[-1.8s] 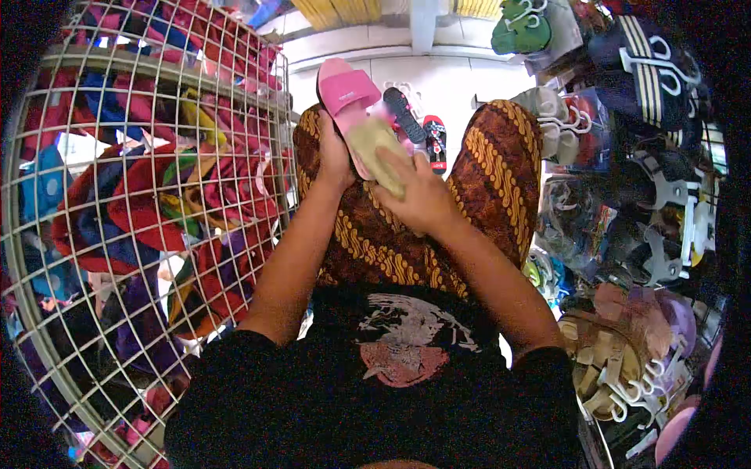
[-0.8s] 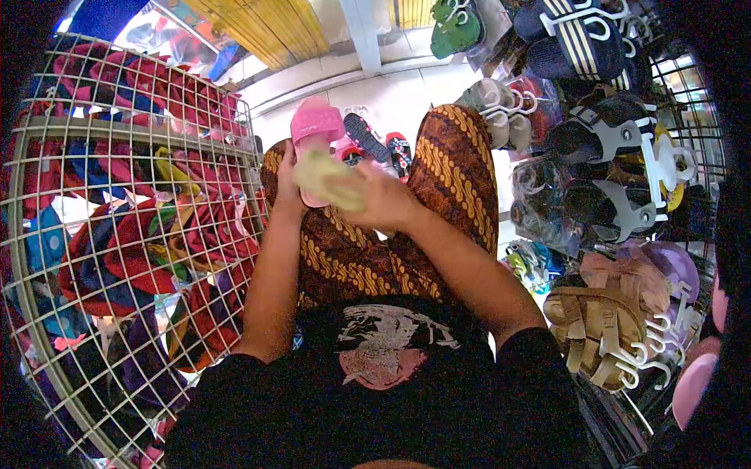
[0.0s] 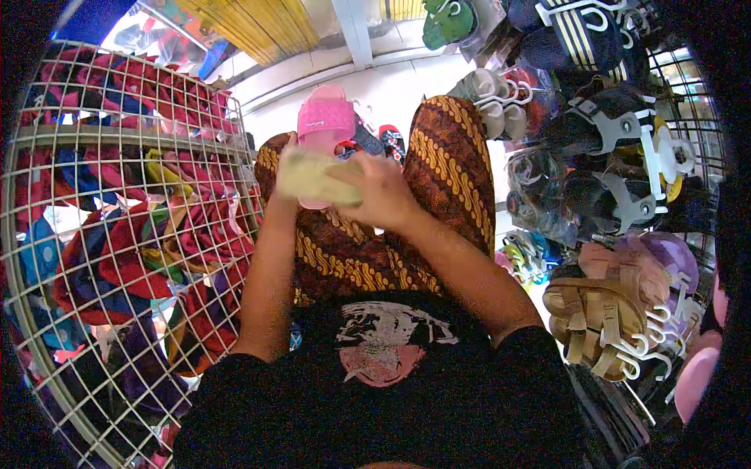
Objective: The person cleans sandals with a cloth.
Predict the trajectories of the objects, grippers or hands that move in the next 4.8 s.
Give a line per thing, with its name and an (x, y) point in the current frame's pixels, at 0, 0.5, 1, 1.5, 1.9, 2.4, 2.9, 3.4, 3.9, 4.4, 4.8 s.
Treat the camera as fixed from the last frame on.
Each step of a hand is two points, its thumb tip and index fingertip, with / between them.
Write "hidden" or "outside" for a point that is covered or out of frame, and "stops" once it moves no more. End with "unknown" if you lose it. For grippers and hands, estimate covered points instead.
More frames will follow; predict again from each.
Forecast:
pink slide sandal with black sole: (322, 145) (315, 144) (312, 144) (314, 143) (349, 161) (363, 141) (363, 144) (336, 163) (321, 150) (320, 144) (332, 152)
pale yellow sponge cloth: (329, 183) (328, 195) (329, 203) (369, 131) (378, 167) (391, 153) (391, 158) (351, 148) (362, 128) (361, 145) (346, 152)
left hand: (293, 135)/(327, 138) (292, 135)/(324, 135) (291, 136)/(325, 138) (307, 142)/(323, 136) (342, 163)/(353, 157) (382, 175)/(353, 149) (408, 184)/(382, 137) (300, 120)/(330, 110) (269, 123)/(324, 102) (275, 118)/(315, 97) (313, 118)/(344, 114)
right hand: (342, 210)/(330, 171) (342, 218)/(332, 185) (348, 215)/(333, 182) (390, 135)/(360, 123) (372, 137)/(354, 149) (395, 114)/(360, 124) (390, 117)/(361, 123) (346, 165)/(355, 127) (348, 146)/(358, 113) (347, 159)/(362, 121) (344, 174)/(341, 128)

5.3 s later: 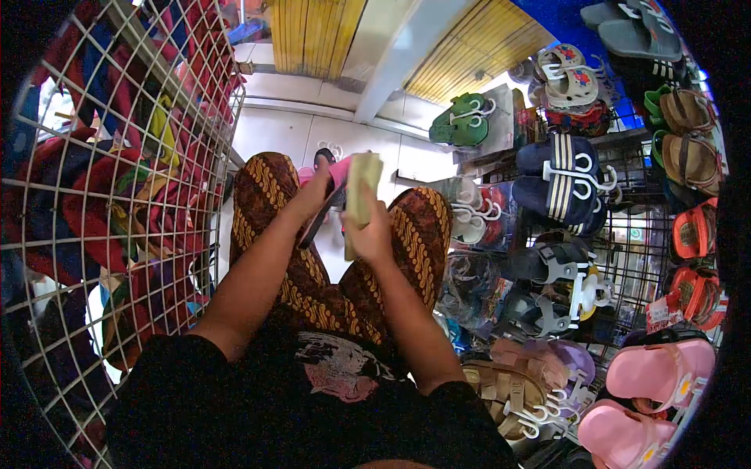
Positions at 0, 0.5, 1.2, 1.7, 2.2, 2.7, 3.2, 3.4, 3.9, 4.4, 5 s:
pink slide sandal with black sole: (330, 199) (338, 203) (341, 206) (343, 212) (343, 209) (326, 192) (305, 174) stops
pale yellow sponge cloth: (360, 202) (389, 201) (397, 203) (399, 199) (391, 199) (374, 205) (357, 248) (381, 209) (386, 214) (372, 227) (353, 248)
left hand: (323, 158)/(349, 179) (315, 146)/(360, 172) (332, 162)/(361, 177) (344, 182)/(362, 176) (337, 170)/(362, 186) (317, 156)/(343, 163) (294, 142)/(320, 142) (292, 139)/(321, 138) (296, 139)/(323, 137) (299, 140)/(326, 138) (300, 142)/(324, 144)
right hand: (345, 218)/(366, 183) (388, 200)/(395, 178) (389, 207)/(405, 180) (393, 209)/(400, 186) (386, 199)/(390, 185) (375, 207)/(374, 189) (367, 256)/(350, 239) (385, 219)/(369, 211) (396, 212)/(383, 192) (367, 250)/(356, 213) (358, 269)/(337, 235)

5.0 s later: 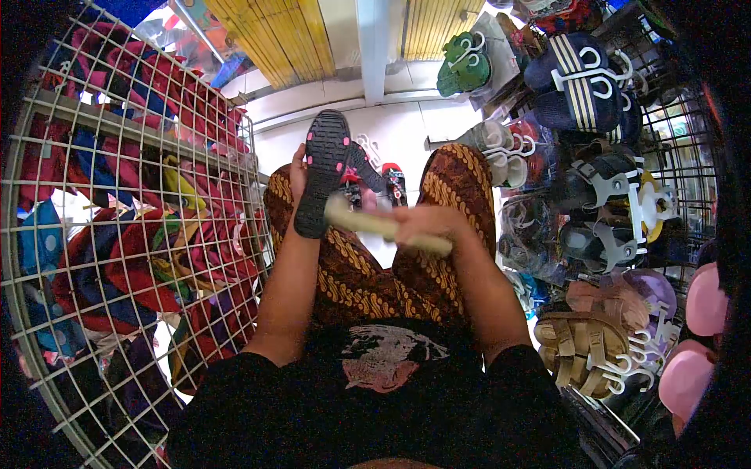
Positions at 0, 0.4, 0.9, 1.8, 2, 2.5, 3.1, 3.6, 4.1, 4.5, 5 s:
pink slide sandal with black sole: (323, 172) (323, 173) (340, 178) (342, 183) (344, 183) (347, 192) (353, 210) (450, 264) (444, 273) (452, 271) (444, 269)
pale yellow sponge cloth: (386, 227) (384, 265) (356, 209) (365, 198) (363, 202) (369, 195) (377, 227) (498, 265) (488, 281) (505, 272) (498, 274)
left hand: (303, 145)/(327, 138) (301, 142)/(326, 132) (313, 147)/(342, 147) (315, 148)/(340, 150) (324, 145)/(354, 146) (329, 152)/(355, 160) (335, 174)/(369, 167) (446, 234)/(455, 221) (444, 227)/(470, 229) (452, 238)/(472, 235) (446, 227)/(473, 227)
right hand: (394, 247)/(368, 219) (393, 272)/(356, 234) (364, 240)/(350, 197) (364, 223)/(360, 183) (364, 214)/(353, 189) (374, 188)/(367, 172) (376, 219)/(366, 229) (494, 271)/(507, 255) (487, 279)/(500, 277) (496, 269)/(507, 269) (490, 272)/(502, 269)

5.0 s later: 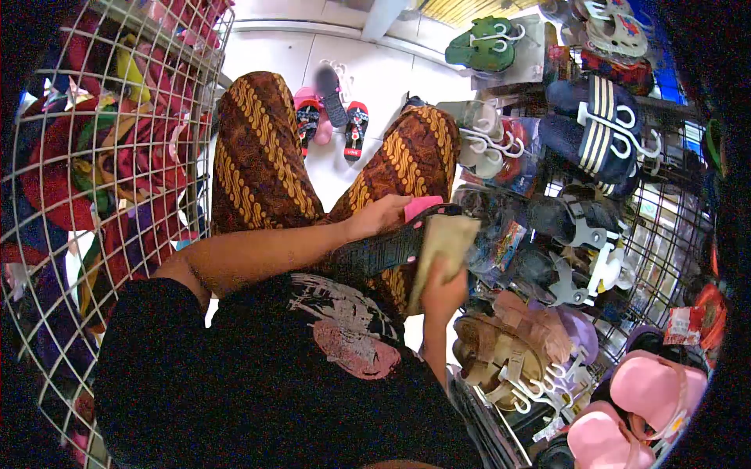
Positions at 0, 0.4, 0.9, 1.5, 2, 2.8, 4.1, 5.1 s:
pale yellow sponge cloth: (442, 260) (434, 261) (447, 266) (443, 253) (401, 258) (444, 263) (434, 253) (412, 253)
left hand: (411, 198)/(437, 207) (416, 213)/(440, 211) (413, 203)/(437, 210) (413, 199)/(435, 205) (408, 195)/(427, 209) (408, 201)/(436, 211) (416, 200)/(436, 210) (410, 204)/(426, 209)
right hand: (436, 256)/(448, 256) (427, 260)/(437, 260) (441, 261)/(452, 262) (438, 252)/(449, 255) (399, 267)/(418, 264) (435, 260)/(445, 262) (415, 267)/(452, 238) (391, 276)/(433, 240)

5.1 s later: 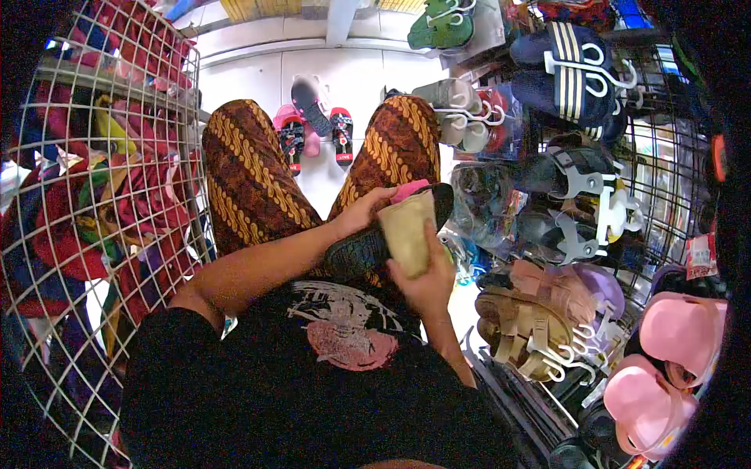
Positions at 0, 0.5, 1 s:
pale yellow sponge cloth: (411, 240) (439, 231) (445, 227)
right hand: (395, 267)/(429, 223) (418, 243)/(454, 213) (422, 236)/(465, 208)

